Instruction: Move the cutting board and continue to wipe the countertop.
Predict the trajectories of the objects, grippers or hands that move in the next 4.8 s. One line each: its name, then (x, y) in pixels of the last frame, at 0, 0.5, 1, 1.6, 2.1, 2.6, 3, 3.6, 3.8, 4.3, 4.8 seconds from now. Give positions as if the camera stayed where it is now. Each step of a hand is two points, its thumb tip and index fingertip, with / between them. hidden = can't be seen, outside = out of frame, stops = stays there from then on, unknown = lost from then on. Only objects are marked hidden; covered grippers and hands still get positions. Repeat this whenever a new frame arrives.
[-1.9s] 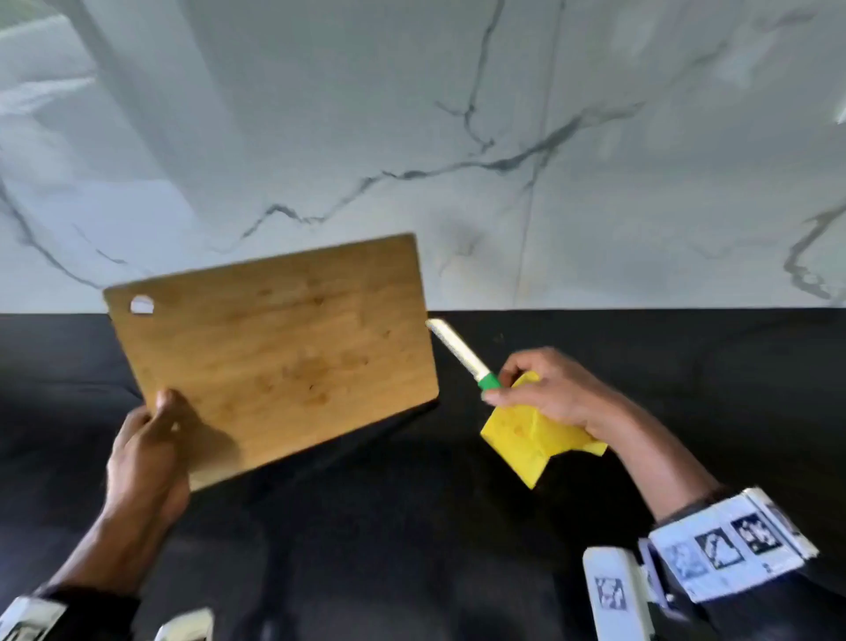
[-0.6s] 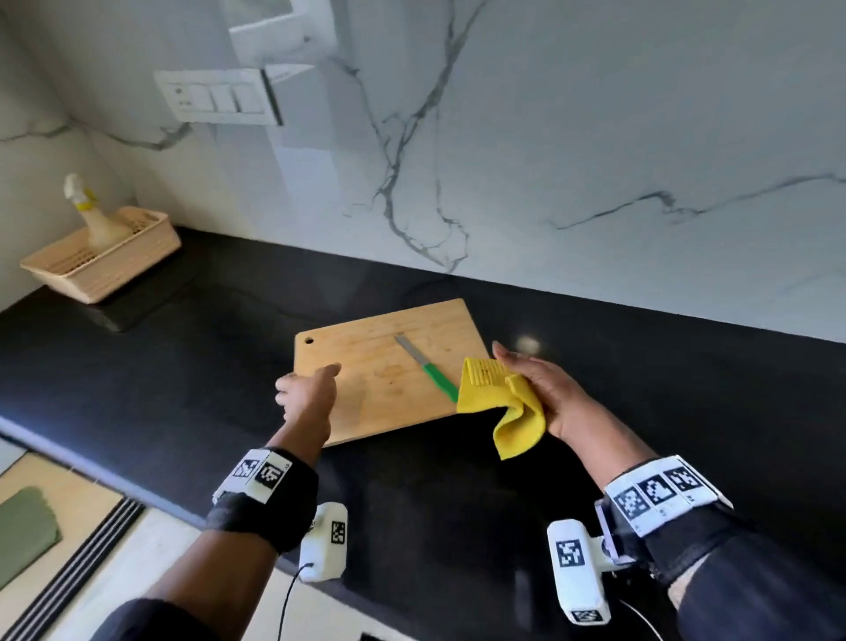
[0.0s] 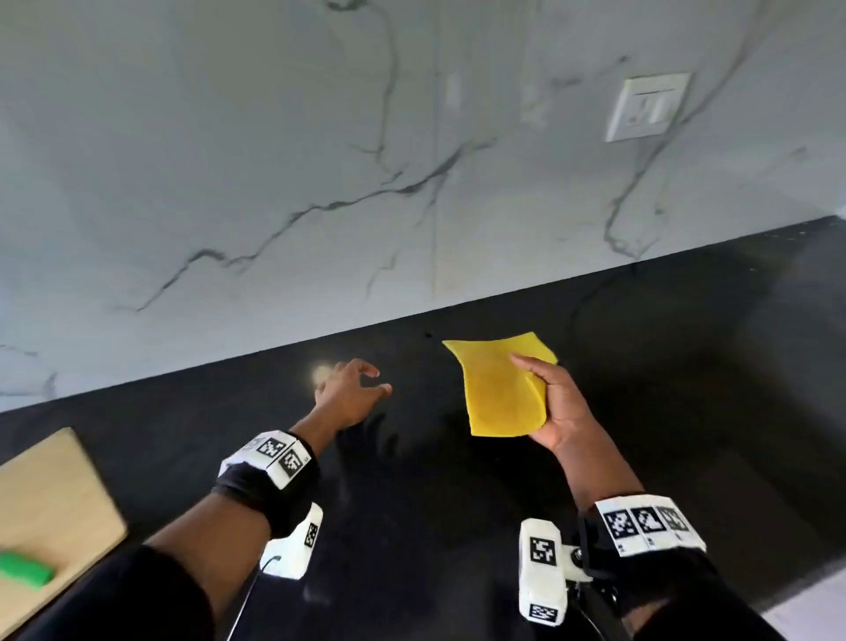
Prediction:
yellow rag: (500, 383) (571, 285) (442, 326) (360, 345) (359, 380) (353, 408) (544, 348) (479, 335) (461, 317) (517, 418) outside
left hand: (394, 384)/(382, 375) (397, 359)/(379, 340) (379, 391)/(317, 358) (353, 427)/(283, 374) (281, 455)/(226, 406) (343, 392)/(325, 353) (474, 413)/(437, 347) (485, 429)/(432, 353) (486, 427)/(432, 354) (491, 473)/(437, 394) outside/(491, 577)
right hand: (512, 354)/(509, 352) (550, 300)/(571, 286) (397, 335)/(423, 321) (319, 356)/(341, 338) (346, 391)/(338, 373) (355, 440)/(330, 431) (531, 368)/(520, 347) (464, 356)/(448, 338) (449, 338)/(436, 322) (500, 452)/(480, 420) outside

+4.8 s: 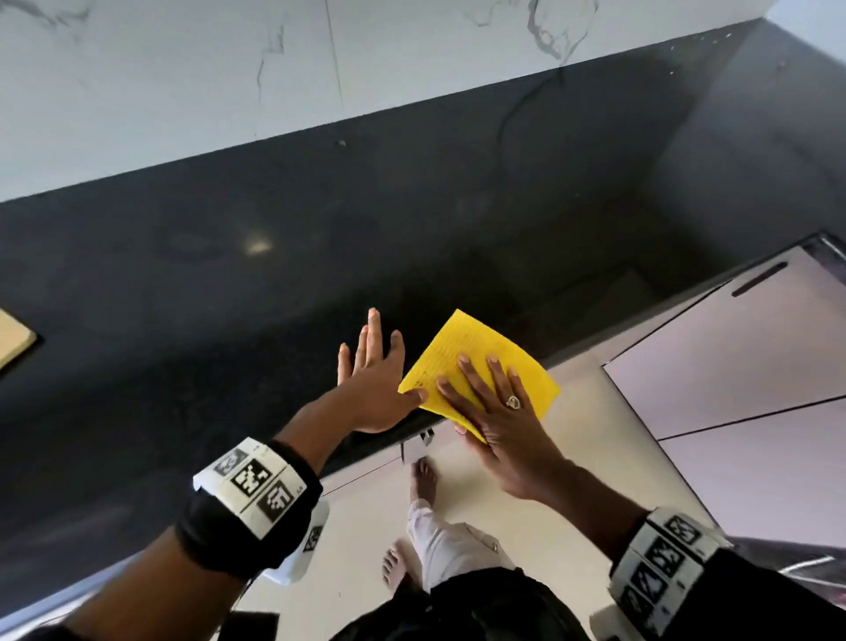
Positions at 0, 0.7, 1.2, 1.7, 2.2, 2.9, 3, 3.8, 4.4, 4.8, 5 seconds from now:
yellow rag: (476, 373) (567, 319) (506, 228) (428, 123) (463, 146) (433, 132) (508, 111) (557, 145) (536, 205) (605, 242) (494, 349)
left hand: (426, 395)/(399, 332) (453, 330)/(433, 281) (445, 246)/(406, 168) (443, 249)/(405, 166) (443, 195)/(383, 142) (441, 198)/(371, 147) (441, 197)/(371, 144) (438, 226)/(386, 158) (453, 294)/(409, 228) (449, 358)/(412, 287) (450, 347)/(426, 294)
right hand: (454, 427)/(439, 385) (551, 358)/(542, 323) (478, 245)/(473, 214) (409, 140)/(399, 123) (457, 162)/(441, 145) (424, 150)/(407, 135) (486, 120)/(487, 105) (520, 152)/(524, 136) (505, 229)/(504, 209) (570, 257)/(566, 240) (474, 403)/(454, 365)

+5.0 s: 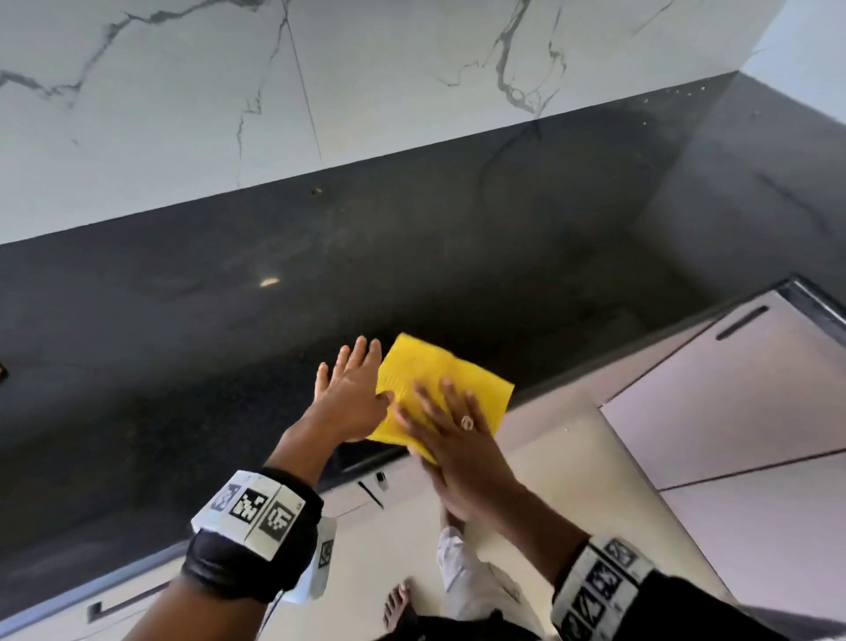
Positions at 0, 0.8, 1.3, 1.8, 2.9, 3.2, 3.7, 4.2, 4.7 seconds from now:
yellow rag: (439, 394) (642, 322) (664, 303) (721, 272) (591, 130) (583, 126) (501, 147) (487, 176) (592, 182)
left hand: (394, 391)/(375, 336) (524, 318)/(500, 276) (636, 285)/(614, 251) (627, 257)/(607, 221) (603, 209)/(546, 161) (581, 200)/(530, 156) (455, 189)/(397, 212) (469, 182)/(399, 209) (486, 216)/(399, 210)
right hand: (416, 450)/(398, 410) (619, 330)/(634, 317) (648, 333)/(664, 306) (694, 280)/(693, 268) (572, 138)/(562, 126) (552, 125)/(552, 114) (466, 144)/(482, 135) (491, 202)/(466, 194) (555, 178)/(563, 169)

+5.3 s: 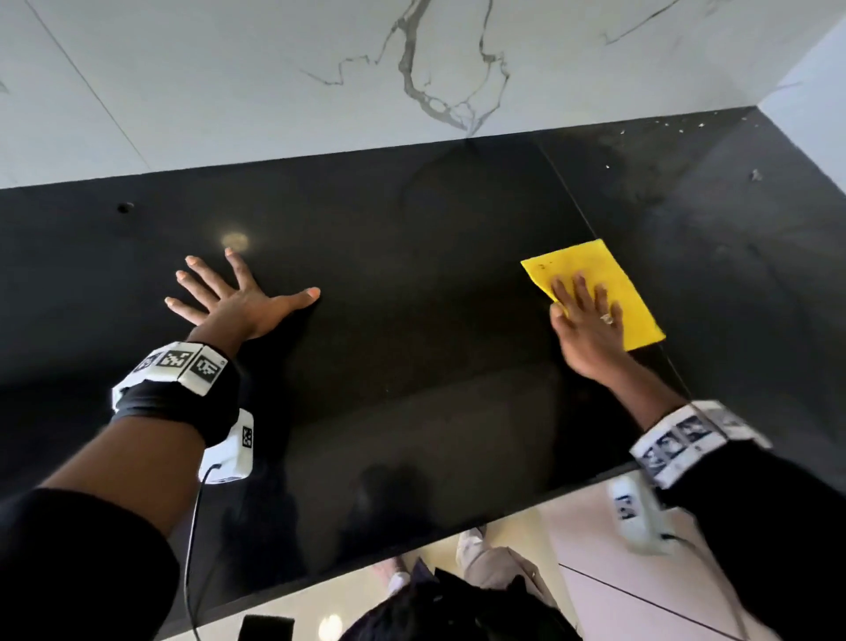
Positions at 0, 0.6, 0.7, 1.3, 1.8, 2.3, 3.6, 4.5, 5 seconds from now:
yellow rag: (592, 293) (600, 338) (456, 352) (446, 487) (482, 452) (370, 270) (555, 212) (652, 472) (627, 439)
left hand: (327, 291)/(239, 255) (343, 331)/(284, 290) (360, 333)/(316, 304) (375, 363)/(309, 315) (373, 374)/(307, 319) (363, 314)/(308, 294) (517, 299)/(473, 233) (559, 528)/(517, 436) (551, 525)/(509, 445)
right hand: (553, 306)/(559, 275) (550, 334)/(557, 311) (409, 400)/(404, 365) (443, 548)/(415, 503) (476, 512)/(456, 464) (368, 297)/(345, 277) (551, 238)/(535, 218) (635, 532)/(652, 445) (628, 464)/(607, 416)

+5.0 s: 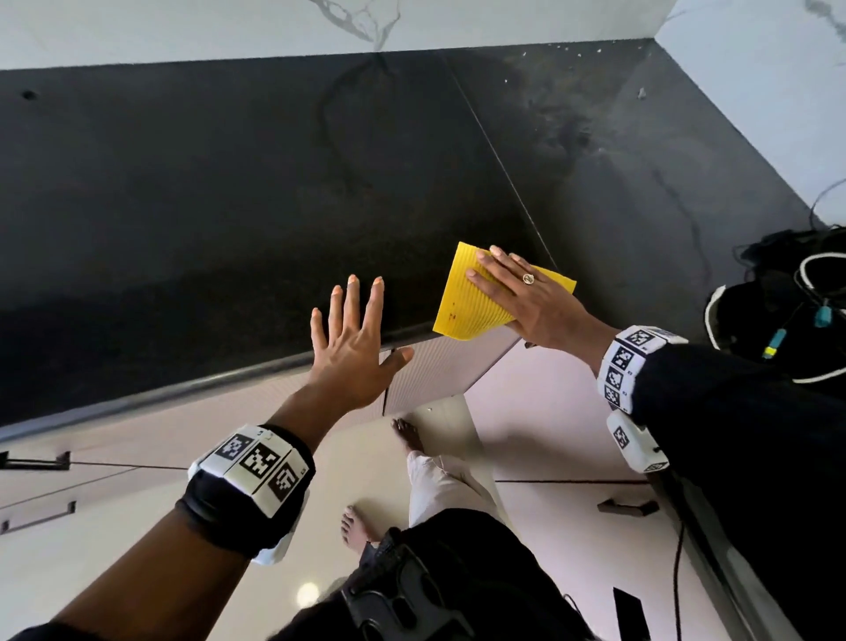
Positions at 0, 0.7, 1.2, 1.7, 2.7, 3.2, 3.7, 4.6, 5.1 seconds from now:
yellow rag: (496, 293) (390, 311) (191, 368) outside outside outside hidden hidden outside
left hand: (411, 346)/(376, 280) (335, 353)/(276, 340) (135, 411)/(68, 432) outside outside unknown
right hand: (501, 320)/(475, 271) (390, 339)/(356, 298) (208, 394)/(122, 381) outside outside outside unknown

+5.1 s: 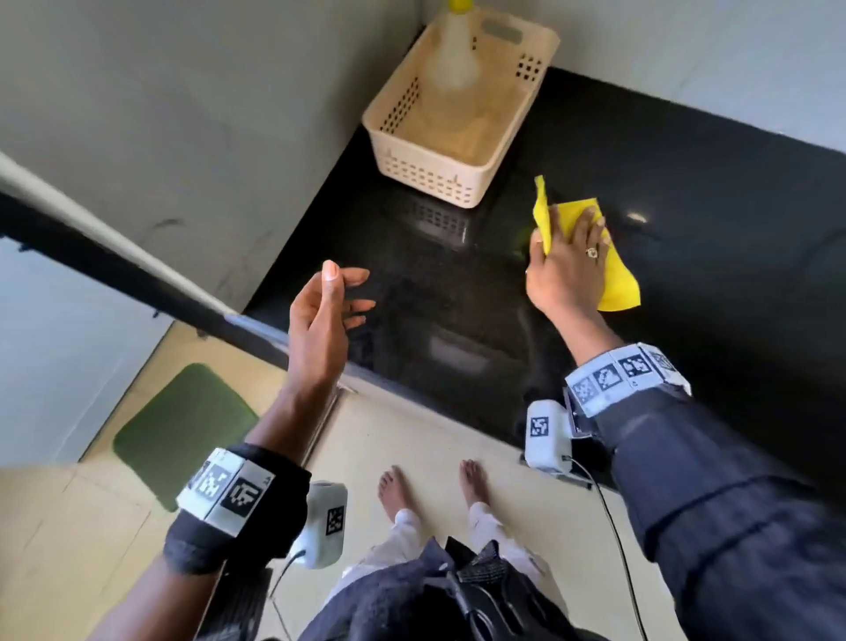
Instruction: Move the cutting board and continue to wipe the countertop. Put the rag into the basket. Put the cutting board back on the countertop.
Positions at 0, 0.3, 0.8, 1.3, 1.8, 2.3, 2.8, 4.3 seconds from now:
yellow rag: (584, 251) (363, 325) (498, 236) (721, 197) (811, 202) (611, 142) (446, 103) hidden
left hand: (327, 268)/(363, 281) (251, 311)/(282, 320) (454, 272)/(461, 258) (682, 139)/(675, 125) (737, 138)/(788, 102) (550, 78)/(558, 60) (416, 51)/(414, 37) outside
right hand: (527, 244)/(545, 221) (323, 321)/(339, 306) (626, 172)/(519, 169) (845, 170)/(767, 151) outside (711, 124)/(691, 107) (483, 109)/(488, 70) outside

